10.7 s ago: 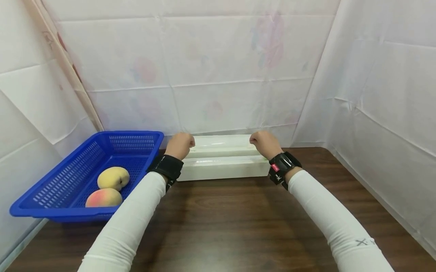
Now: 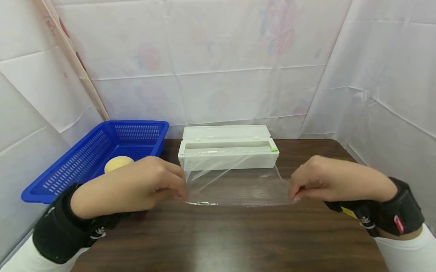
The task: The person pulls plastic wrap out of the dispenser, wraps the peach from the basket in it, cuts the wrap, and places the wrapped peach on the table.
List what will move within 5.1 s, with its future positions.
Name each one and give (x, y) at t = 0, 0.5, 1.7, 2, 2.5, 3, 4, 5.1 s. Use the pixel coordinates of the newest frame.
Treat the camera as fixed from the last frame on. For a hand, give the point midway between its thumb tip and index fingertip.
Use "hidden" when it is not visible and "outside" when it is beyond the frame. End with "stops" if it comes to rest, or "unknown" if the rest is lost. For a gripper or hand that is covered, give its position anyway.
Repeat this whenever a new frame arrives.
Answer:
clear plastic wrap: (234, 180) (236, 197) (231, 208) stops
left hand: (175, 199) (179, 231) (177, 259) (180, 261) (182, 265) (185, 265) (166, 208) (120, 154)
right hand: (290, 203) (285, 235) (272, 260) stops

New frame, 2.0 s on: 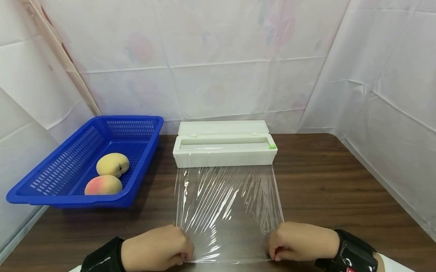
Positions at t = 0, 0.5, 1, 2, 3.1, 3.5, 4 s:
left hand: (175, 263) (178, 266) (181, 266) (159, 210) (112, 152) (111, 152) (113, 158)

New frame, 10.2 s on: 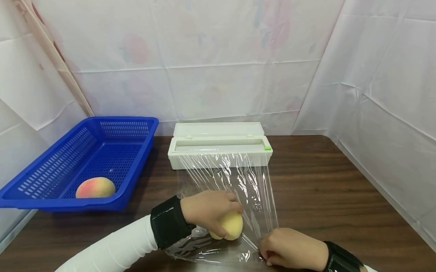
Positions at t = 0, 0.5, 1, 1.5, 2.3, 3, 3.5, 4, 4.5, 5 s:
clear plastic wrap: (226, 201) (226, 201) (225, 201) (225, 202) (224, 200) (224, 197) (224, 197) (223, 197) (223, 195) (224, 192)
left hand: (229, 228) (229, 227) (204, 217) (180, 256) (181, 246) (180, 234) (182, 231) (223, 236) (222, 223) (225, 217)
right hand: (264, 266) (263, 265) (263, 265) (264, 265) (264, 257) (266, 237) (264, 235) (264, 236) (265, 235) (266, 225)

